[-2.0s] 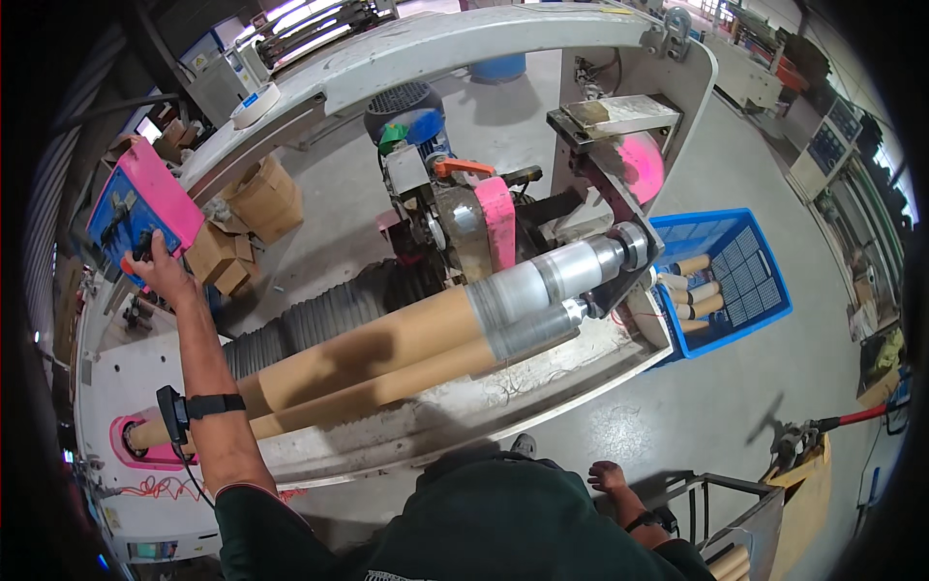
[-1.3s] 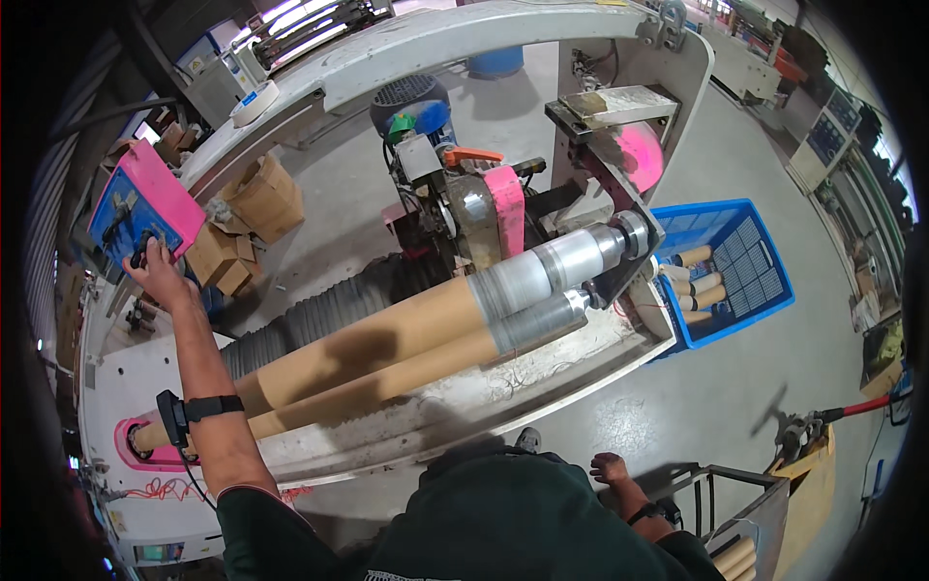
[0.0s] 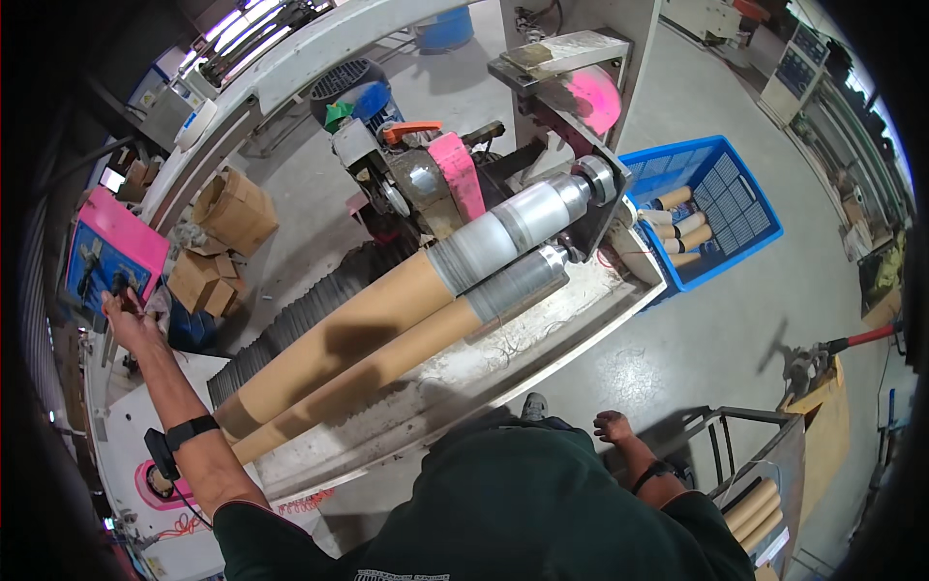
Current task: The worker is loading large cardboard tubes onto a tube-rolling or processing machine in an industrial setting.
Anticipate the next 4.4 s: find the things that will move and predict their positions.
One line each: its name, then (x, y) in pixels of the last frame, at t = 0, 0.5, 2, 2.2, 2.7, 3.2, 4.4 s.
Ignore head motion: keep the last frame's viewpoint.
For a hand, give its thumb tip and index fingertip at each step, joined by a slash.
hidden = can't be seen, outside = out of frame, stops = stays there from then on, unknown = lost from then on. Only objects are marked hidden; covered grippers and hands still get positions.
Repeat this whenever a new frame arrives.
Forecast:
left hand: (106, 293)/(113, 293) (137, 307)/(135, 303) outside outside outside outside outside
right hand: (594, 426)/(592, 420) (591, 426)/(590, 420) (201, 459)/(176, 445) (206, 503)/(190, 496) (274, 503)/(276, 498) (270, 507)/(274, 505) outside

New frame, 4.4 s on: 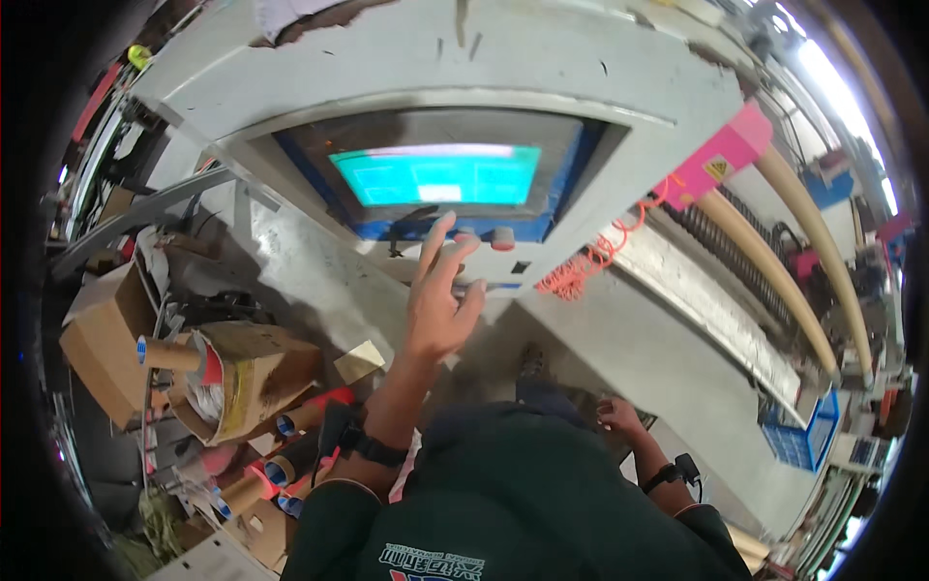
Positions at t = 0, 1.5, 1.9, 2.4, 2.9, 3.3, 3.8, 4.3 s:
left hand: (475, 283)/(476, 247) (435, 239)/(416, 198) (437, 237)/(418, 195) (435, 228)/(418, 188) (500, 255)/(488, 209) (533, 253)/(536, 205) (473, 266)/(457, 221) (469, 256)/(450, 214)
right hand: (601, 419)/(600, 404) (603, 448)/(605, 440) stops

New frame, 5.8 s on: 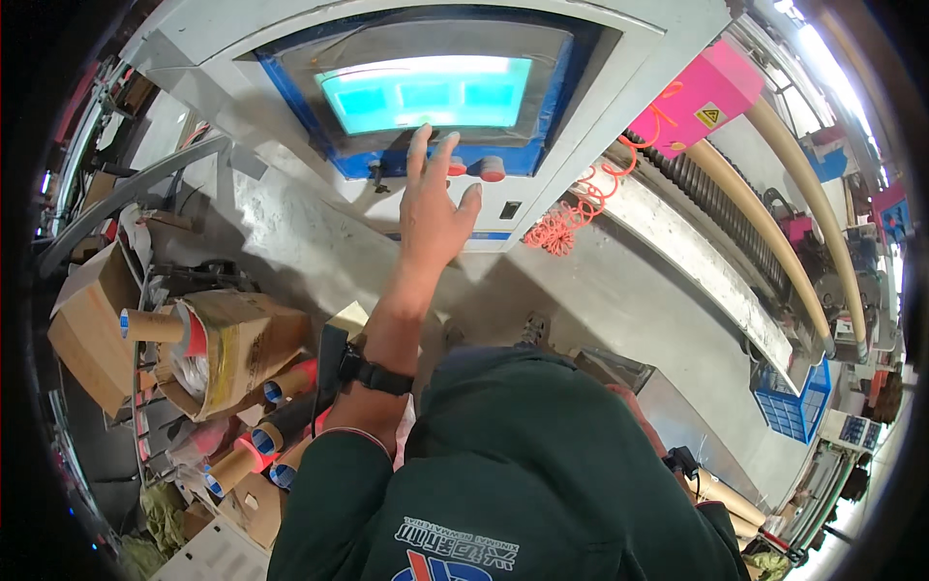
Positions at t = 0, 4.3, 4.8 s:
left hand: (471, 190)/(457, 140) (515, 174)/(515, 129) (527, 183)/(525, 137)

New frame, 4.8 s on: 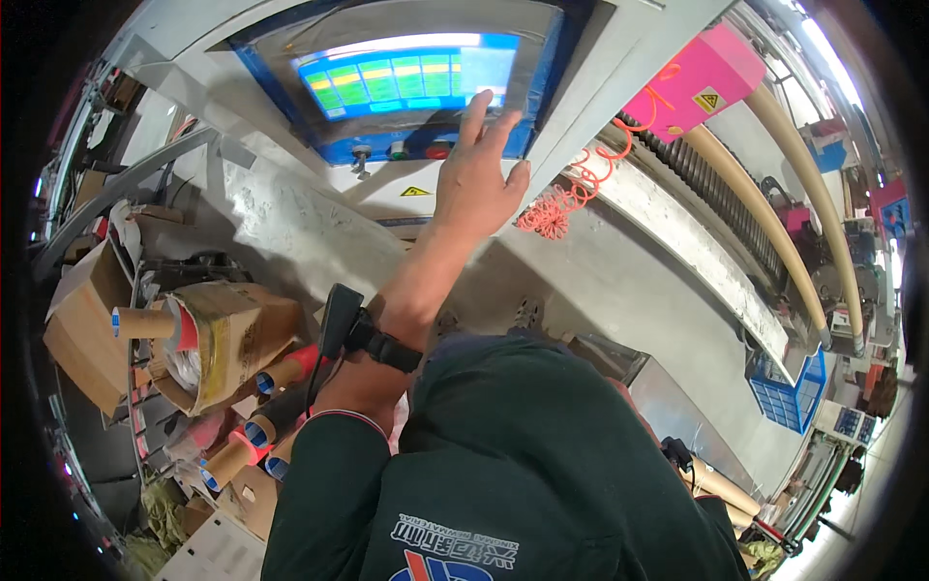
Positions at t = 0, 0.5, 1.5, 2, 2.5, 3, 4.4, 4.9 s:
left hand: (517, 164)/(515, 116) (421, 158)/(397, 119) (450, 156)/(446, 112) (466, 150)/(459, 105) (471, 159)/(469, 109) (458, 165)/(448, 112) (504, 159)/(500, 111) (520, 159)/(520, 108)

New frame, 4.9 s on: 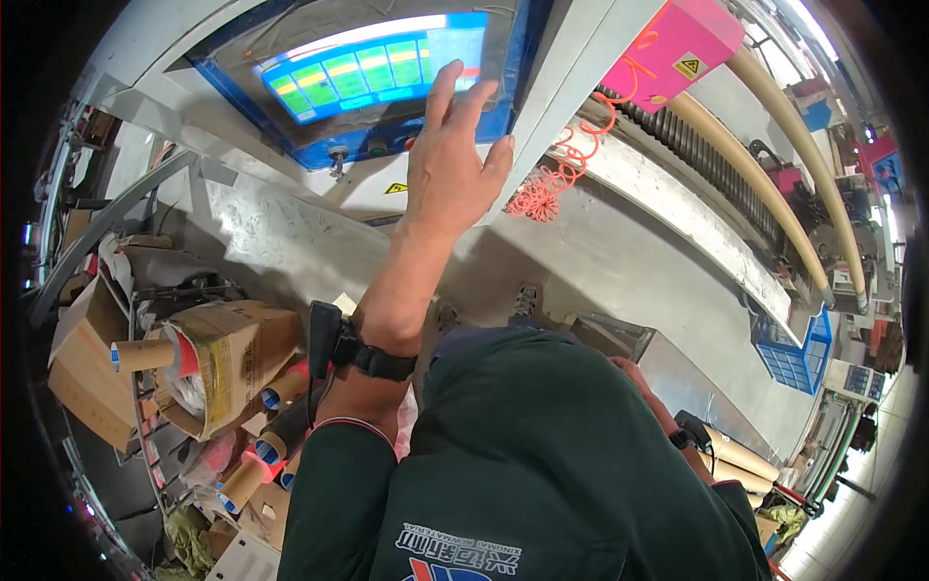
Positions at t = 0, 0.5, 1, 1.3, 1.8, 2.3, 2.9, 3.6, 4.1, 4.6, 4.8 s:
left hand: (500, 140)/(494, 87) (492, 130)/(484, 76) (497, 143)/(491, 95) (489, 149)/(480, 101) (405, 152)/(381, 111) (386, 150)/(358, 111) (415, 147)/(394, 106) (483, 135)/(475, 90) (504, 150)/(489, 96) (457, 168)/(443, 123) (444, 168)/(428, 123)

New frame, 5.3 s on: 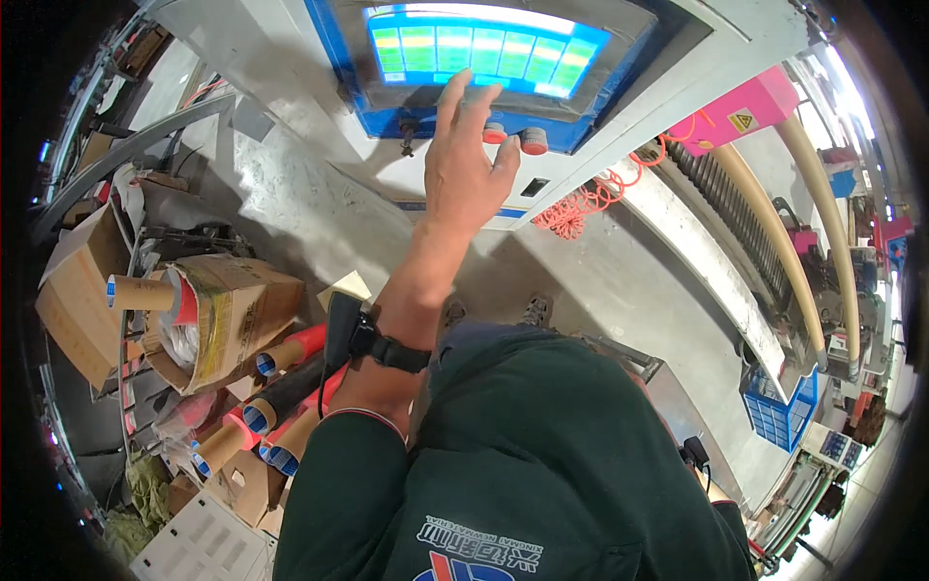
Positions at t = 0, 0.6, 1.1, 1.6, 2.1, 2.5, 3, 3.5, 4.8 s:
left hand: (509, 143)/(500, 93) (506, 144)/(491, 90) (567, 174)/(570, 124) (563, 177)/(568, 127) (538, 145)/(536, 93) (577, 142)/(579, 90) (538, 168)/(535, 118) (520, 152)/(518, 103) (537, 161)/(535, 111)

